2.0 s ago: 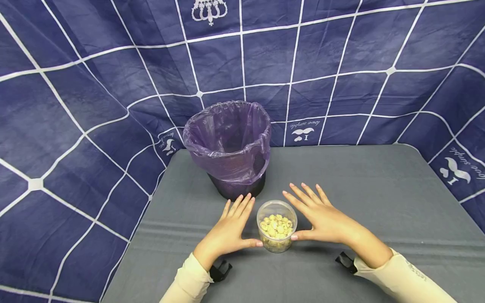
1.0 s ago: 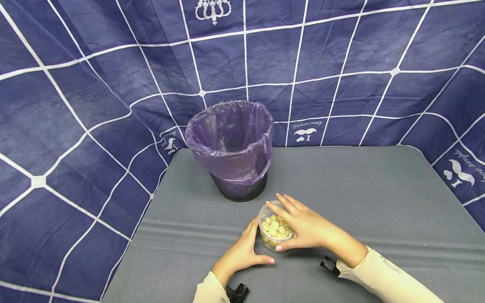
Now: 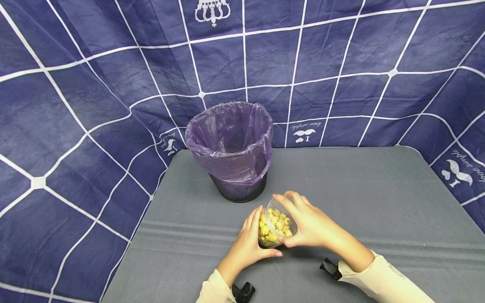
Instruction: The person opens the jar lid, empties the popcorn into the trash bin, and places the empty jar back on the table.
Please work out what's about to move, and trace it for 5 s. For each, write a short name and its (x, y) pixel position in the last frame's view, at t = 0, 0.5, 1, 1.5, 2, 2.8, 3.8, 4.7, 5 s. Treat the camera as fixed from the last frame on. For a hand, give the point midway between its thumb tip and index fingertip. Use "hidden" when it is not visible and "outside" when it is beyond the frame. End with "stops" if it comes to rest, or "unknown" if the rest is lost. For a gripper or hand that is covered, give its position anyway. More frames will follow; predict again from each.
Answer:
clear plastic jar: (276, 226) (277, 220) (276, 219) stops
clear round jar lid: (282, 218) (285, 214) (288, 216) (290, 219) (288, 212) (291, 215) stops
yellow popcorn: (274, 226) (271, 223) (267, 222) stops
left hand: (270, 233) (271, 227) (268, 223) stops
right hand: (276, 221) (278, 217) (280, 218) (282, 223) (285, 210) (283, 217) (283, 211) stops

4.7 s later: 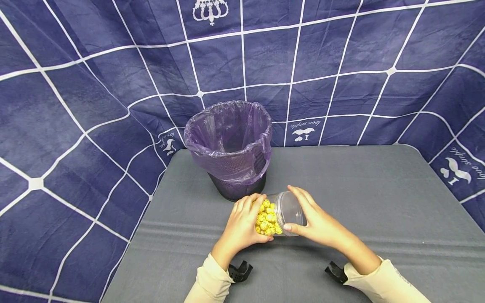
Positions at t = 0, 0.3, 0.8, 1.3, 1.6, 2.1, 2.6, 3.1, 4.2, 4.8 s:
clear round jar lid: (292, 213) (292, 213) (291, 214) (291, 213) (291, 213) (292, 215) (297, 213) (309, 197) (328, 205) (329, 206)
right hand: (284, 210) (284, 208) (281, 218) (285, 206) (282, 208) (282, 219) (287, 218) (303, 199) (319, 205) (318, 202)

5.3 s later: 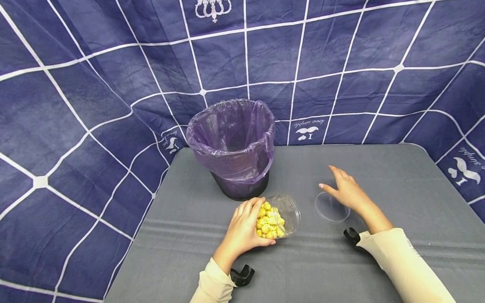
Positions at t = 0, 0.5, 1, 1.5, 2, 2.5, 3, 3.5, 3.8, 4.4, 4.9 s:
clear plastic jar: (277, 218) (276, 217) (277, 217) (276, 217) (275, 217) (268, 215) (259, 204) (250, 189) (248, 170) (229, 132) (224, 111)
yellow popcorn: (270, 221) (269, 220) (269, 221) (269, 221) (268, 222) (262, 221) (253, 210) (246, 197) (242, 179) (225, 145) (219, 124)
left hand: (268, 224) (267, 223) (268, 223) (267, 223) (266, 224) (259, 223) (249, 211) (240, 198) (237, 180) (219, 142) (213, 119)
right hand: (325, 176) (314, 145) (292, 124) (276, 120) (269, 125) stops

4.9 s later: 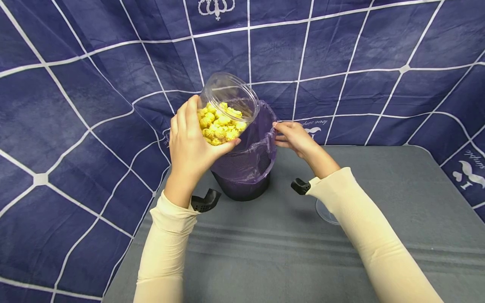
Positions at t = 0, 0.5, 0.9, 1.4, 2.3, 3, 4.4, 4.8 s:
clear plastic jar: (226, 110) (223, 99) (223, 100) (220, 103) (222, 100) (220, 100) (220, 88) (226, 99)
yellow popcorn: (221, 124) (218, 109) (219, 110) (220, 113) (233, 120) (245, 187) stops
left hand: (215, 118) (214, 103) (214, 103) (213, 104) (218, 84) (224, 88) (209, 93) (218, 104)

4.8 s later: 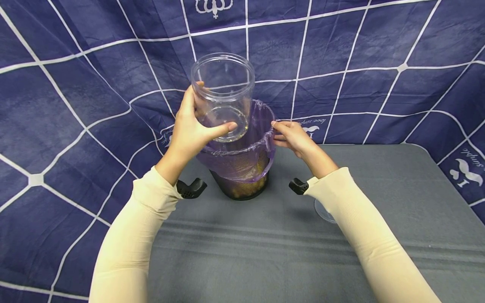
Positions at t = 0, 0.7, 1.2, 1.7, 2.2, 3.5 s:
clear plastic jar: (224, 98) (241, 137) (257, 170) (265, 189) (270, 209) (271, 221)
left hand: (216, 103) (233, 148) (249, 178) (257, 196) (264, 215) (265, 228)

